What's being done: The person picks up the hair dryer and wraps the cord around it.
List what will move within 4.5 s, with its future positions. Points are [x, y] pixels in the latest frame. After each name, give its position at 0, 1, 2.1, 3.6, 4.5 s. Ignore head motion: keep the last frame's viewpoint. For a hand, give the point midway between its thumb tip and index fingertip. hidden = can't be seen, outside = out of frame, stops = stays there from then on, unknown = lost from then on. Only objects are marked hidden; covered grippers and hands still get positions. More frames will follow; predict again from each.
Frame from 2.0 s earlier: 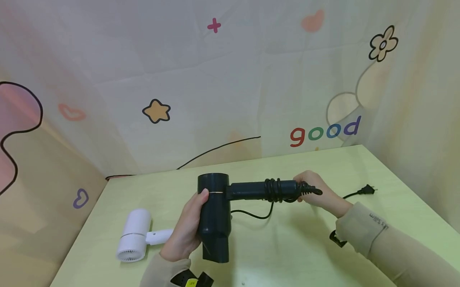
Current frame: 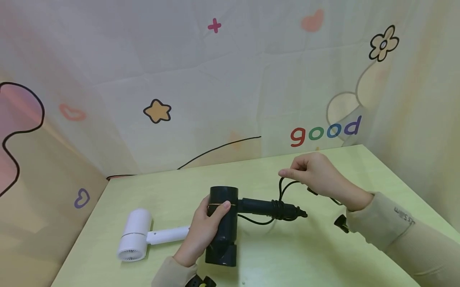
black hair dryer with cord: [233, 210] [224, 201] [214, 188] [221, 193] [232, 208]
left hand: [229, 194] [219, 187] [205, 179] [210, 184] [225, 196]
right hand: [286, 176] [278, 187] [270, 197] [274, 208] [280, 192]

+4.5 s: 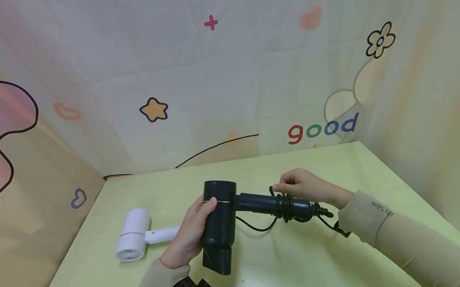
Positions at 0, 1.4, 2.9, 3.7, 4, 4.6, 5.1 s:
black hair dryer with cord: [231, 206] [232, 204] [223, 193] [225, 195] [226, 196] [231, 198] [234, 197]
left hand: [223, 194] [228, 190] [218, 182] [217, 184] [219, 186] [223, 185] [227, 183]
right hand: [278, 190] [278, 187] [270, 191] [267, 194] [269, 195] [264, 191] [265, 192]

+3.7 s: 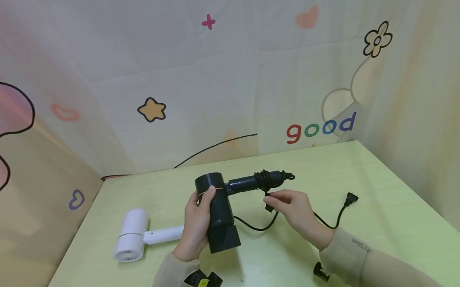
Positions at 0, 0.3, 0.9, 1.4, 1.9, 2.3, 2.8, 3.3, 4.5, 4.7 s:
black hair dryer with cord: [224, 195] [224, 196] [229, 198] [233, 197] [231, 199] [231, 198] [237, 198] [271, 166] [336, 138] [336, 140]
left hand: [216, 183] [217, 185] [222, 184] [225, 183] [224, 185] [224, 185] [230, 185] [219, 180] [159, 192] [153, 203]
right hand: [265, 193] [268, 195] [262, 190] [263, 191] [266, 195] [269, 192] [275, 188] [296, 180] [342, 159] [342, 159]

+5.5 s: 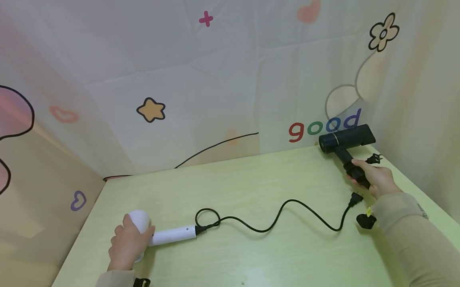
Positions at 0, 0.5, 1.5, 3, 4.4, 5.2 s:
white hair dryer with cord: [150, 238] [149, 237] [146, 238] [149, 233] [156, 221] [169, 211]
left hand: [148, 217] [145, 216] [144, 217] [150, 216] [162, 196] [174, 186]
right hand: [346, 161] [349, 164] [361, 168] [300, 173] [254, 193] [254, 196]

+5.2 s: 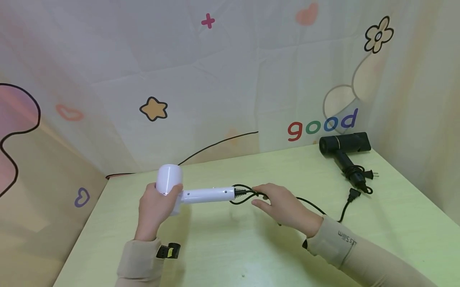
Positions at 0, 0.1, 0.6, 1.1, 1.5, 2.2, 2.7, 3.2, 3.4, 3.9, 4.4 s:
white hair dryer with cord: [178, 195] [179, 195] [175, 194] [174, 193] [186, 193] [199, 188] [196, 184] [201, 183] [204, 184] [208, 187] [208, 191]
left hand: [176, 183] [177, 183] [172, 183] [171, 182] [183, 182] [195, 178] [192, 175] [197, 174] [198, 174] [203, 176] [204, 178]
right hand: [254, 192] [255, 193] [275, 191] [288, 179] [277, 178] [243, 219] [241, 236] [243, 228] [244, 224] [250, 215] [258, 203]

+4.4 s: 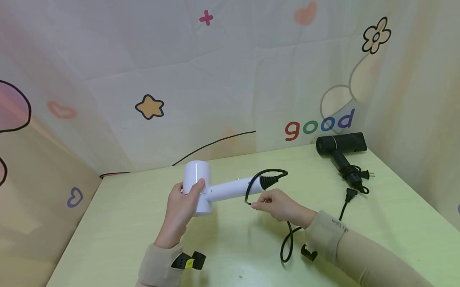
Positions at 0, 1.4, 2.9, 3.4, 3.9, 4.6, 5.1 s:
white hair dryer with cord: [206, 191] [203, 209] [202, 201] [201, 192] [200, 188] [197, 185] [196, 183]
left hand: [201, 178] [205, 189] [200, 186] [199, 179] [197, 175] [194, 173] [191, 171]
right hand: [255, 203] [269, 173] [269, 161] [266, 168] [265, 178] [261, 196] [258, 210]

